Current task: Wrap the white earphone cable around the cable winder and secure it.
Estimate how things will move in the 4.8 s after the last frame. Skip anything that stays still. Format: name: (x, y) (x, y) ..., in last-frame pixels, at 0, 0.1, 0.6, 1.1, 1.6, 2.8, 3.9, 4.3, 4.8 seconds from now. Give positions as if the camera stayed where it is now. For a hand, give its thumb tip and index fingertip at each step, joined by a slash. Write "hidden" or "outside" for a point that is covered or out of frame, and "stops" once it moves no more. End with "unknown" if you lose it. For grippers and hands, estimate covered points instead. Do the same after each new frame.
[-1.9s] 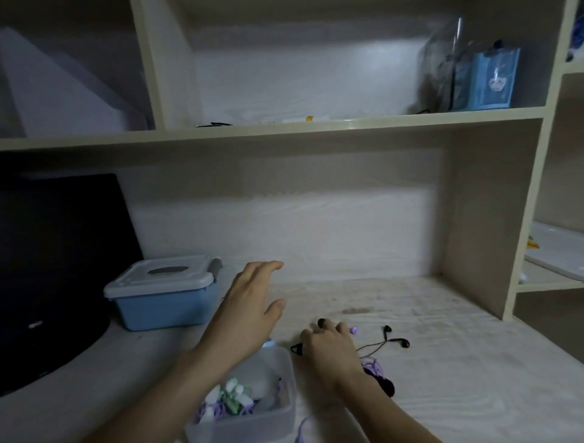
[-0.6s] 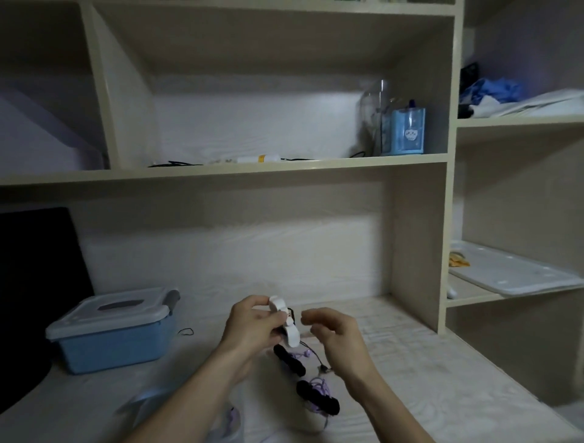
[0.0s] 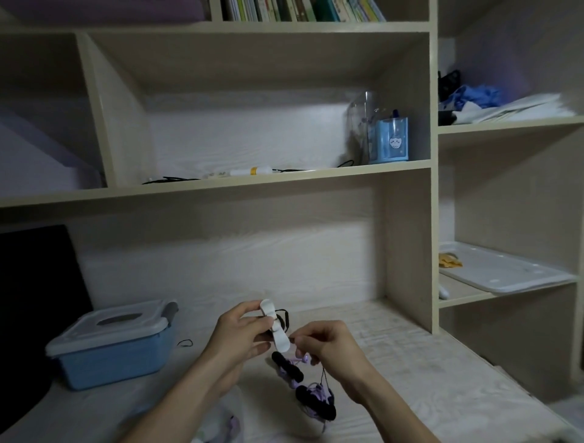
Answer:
white cable winder with black earphones: (276, 325) (275, 325) (269, 319) (271, 323) (282, 334) (284, 349) (282, 284) (286, 294) (295, 332)
left hand: (272, 320)/(273, 306) (270, 320)/(270, 305) (260, 316)/(259, 312) (265, 323)/(266, 320) (279, 329)/(289, 322) (286, 349)/(300, 335) (282, 286)/(287, 280) (285, 292)/(284, 285) (297, 326)/(297, 315)
right hand: (300, 343)/(291, 346) (300, 336)/(293, 342) (302, 326)/(295, 334) (303, 321)/(300, 328) (303, 319)/(300, 325) (298, 314)/(302, 318) (293, 328)/(283, 333) (297, 325)/(294, 336) (304, 294)/(305, 295)

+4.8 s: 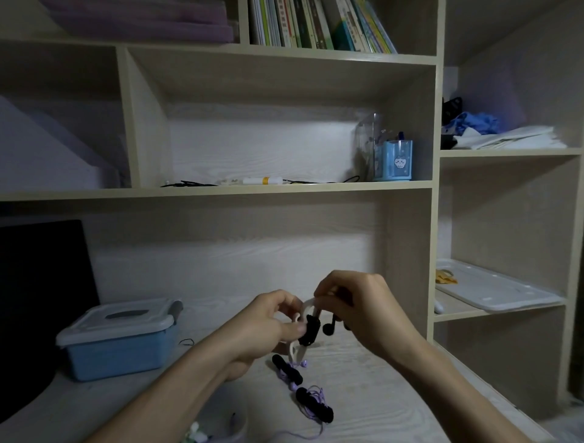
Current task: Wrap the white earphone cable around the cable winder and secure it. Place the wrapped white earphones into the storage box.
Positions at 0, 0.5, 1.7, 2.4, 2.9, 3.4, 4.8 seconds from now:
white cable winder with black earphones: (307, 331) (310, 338) (304, 306) (294, 304) (296, 304) (284, 300) (226, 417)
left hand: (307, 326)/(307, 316) (309, 341)/(316, 323) (301, 304)/(302, 296) (292, 301)/(293, 294) (293, 299)/(293, 291) (280, 296)/(278, 285) (219, 414)/(226, 414)
right hand: (315, 297)/(316, 298) (318, 296)/(317, 304) (313, 327)/(300, 317) (304, 336)/(293, 323) (312, 338)/(301, 318) (296, 332)/(294, 317) (315, 370)/(308, 366)

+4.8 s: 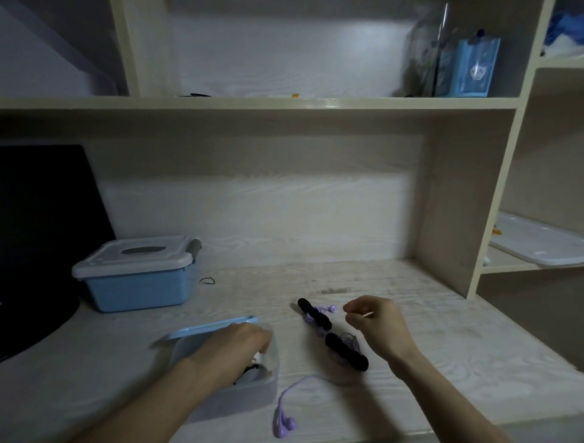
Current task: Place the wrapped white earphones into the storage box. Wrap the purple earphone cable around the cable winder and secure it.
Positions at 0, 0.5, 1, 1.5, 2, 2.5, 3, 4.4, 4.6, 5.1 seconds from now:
white cable winder with black earphones: (255, 364) (253, 360) (243, 362) stops
black cable winder with purple earphones: (315, 314) (311, 305) (292, 283) (259, 261) (259, 266) (256, 275) (253, 276) (260, 291) (260, 297) (237, 334)
left hand: (246, 357)/(254, 358) (249, 347)/(261, 340) (282, 300)/(267, 276) (266, 267)/(266, 241) (258, 271)/(263, 244) (259, 279)/(259, 253) (257, 278)/(255, 254) (263, 284)/(255, 271) (266, 302)/(264, 278) (245, 334)/(239, 318)
right hand: (351, 319)/(343, 315) (313, 309)/(320, 317) (300, 302)/(304, 293) (281, 274)/(283, 264) (287, 274)/(274, 257) (301, 262)/(296, 256) (293, 279)/(287, 278) (293, 303)/(306, 255) (288, 309)/(296, 266) (275, 333)/(269, 305)

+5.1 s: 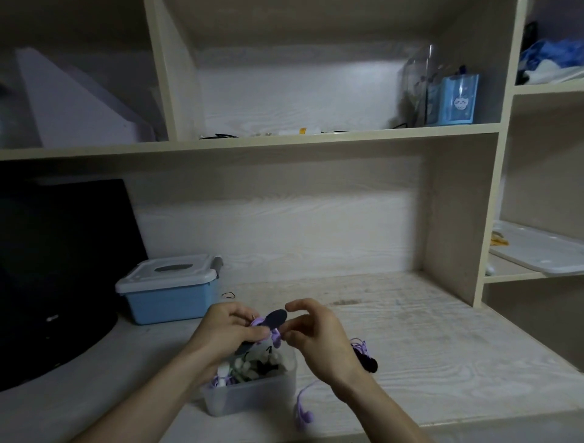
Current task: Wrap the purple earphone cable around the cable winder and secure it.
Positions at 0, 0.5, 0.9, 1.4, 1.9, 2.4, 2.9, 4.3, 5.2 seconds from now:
black cable winder with purple earphones: (262, 330) (259, 353) (272, 364) (272, 366) (276, 368) (281, 370) (287, 372) (287, 372) hidden
black cable winder with purple earphones: (363, 357) (363, 357) (363, 357) (364, 344) (387, 318) (459, 305) (546, 321) hidden outside
left hand: (267, 334)/(261, 321) (259, 361)/(261, 351) (273, 371)/(263, 360) (274, 357)/(259, 346) (340, 332)/(323, 297) (356, 295)/(353, 286) (361, 299)/(364, 289) (358, 278)/(358, 279) (374, 279)/(374, 275)
right hand: (292, 333)/(287, 309) (344, 334)/(338, 324) (385, 347)/(376, 334) (356, 362)/(363, 343) (358, 335)/(359, 321) (371, 325)/(367, 302) (410, 297)/(414, 303) (453, 273)/(447, 279) (393, 307)/(396, 316)

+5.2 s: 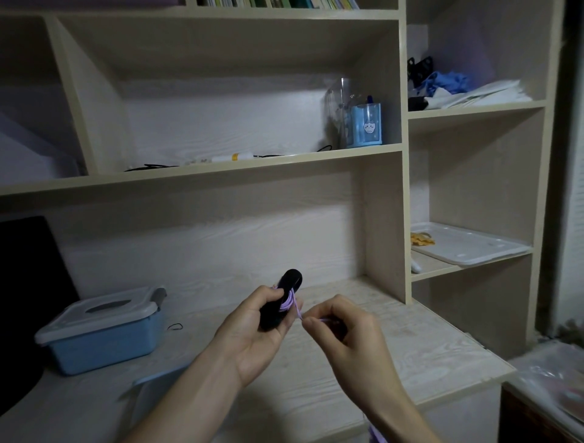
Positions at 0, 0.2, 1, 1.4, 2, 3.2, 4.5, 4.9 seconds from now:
black cable winder with purple earphones: (282, 300) (284, 299) (294, 301) (288, 299) (296, 317) (314, 336) (302, 323) (301, 308)
left hand: (290, 293)/(290, 290) (293, 296)/(296, 296) (299, 296)/(303, 291) (303, 292)/(285, 281) (308, 301)/(306, 288) (322, 349)/(327, 310) (309, 333)/(307, 294) (307, 318)/(310, 278)
right hand: (304, 318)/(305, 326) (306, 318)/(307, 326) (317, 324)/(310, 323) (310, 337)/(307, 339) (310, 313)/(308, 318) (331, 305)/(334, 307) (315, 313)/(312, 314) (318, 283)/(313, 282)

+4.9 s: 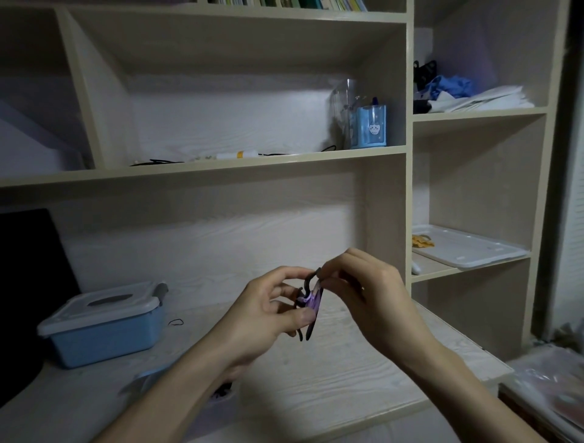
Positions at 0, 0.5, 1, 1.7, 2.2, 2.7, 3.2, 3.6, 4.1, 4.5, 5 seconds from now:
black cable winder with purple earphones: (308, 304) (300, 316) (302, 303) (281, 286) (257, 293) (242, 296) (239, 301) (241, 308) (180, 348) (176, 378) (178, 394)
left hand: (313, 314)/(317, 276) (300, 329)/(320, 286) (302, 318)/(312, 276) (285, 290)/(280, 253) (260, 299)/(253, 260) (249, 309)/(241, 269) (247, 320)/(245, 284) (246, 324)/(239, 282) (197, 363)/(185, 323) (175, 391)/(180, 365) (161, 403)/(179, 381)
right hand: (325, 280)/(321, 280) (321, 290)/(327, 274) (318, 295)/(319, 295) (292, 304)/(280, 295) (262, 320)/(263, 303) (243, 335)/(246, 331) (255, 318)/(252, 318) (264, 322)/(259, 311) (221, 357)/(216, 340) (227, 361)/(224, 350) (225, 356)/(221, 351)

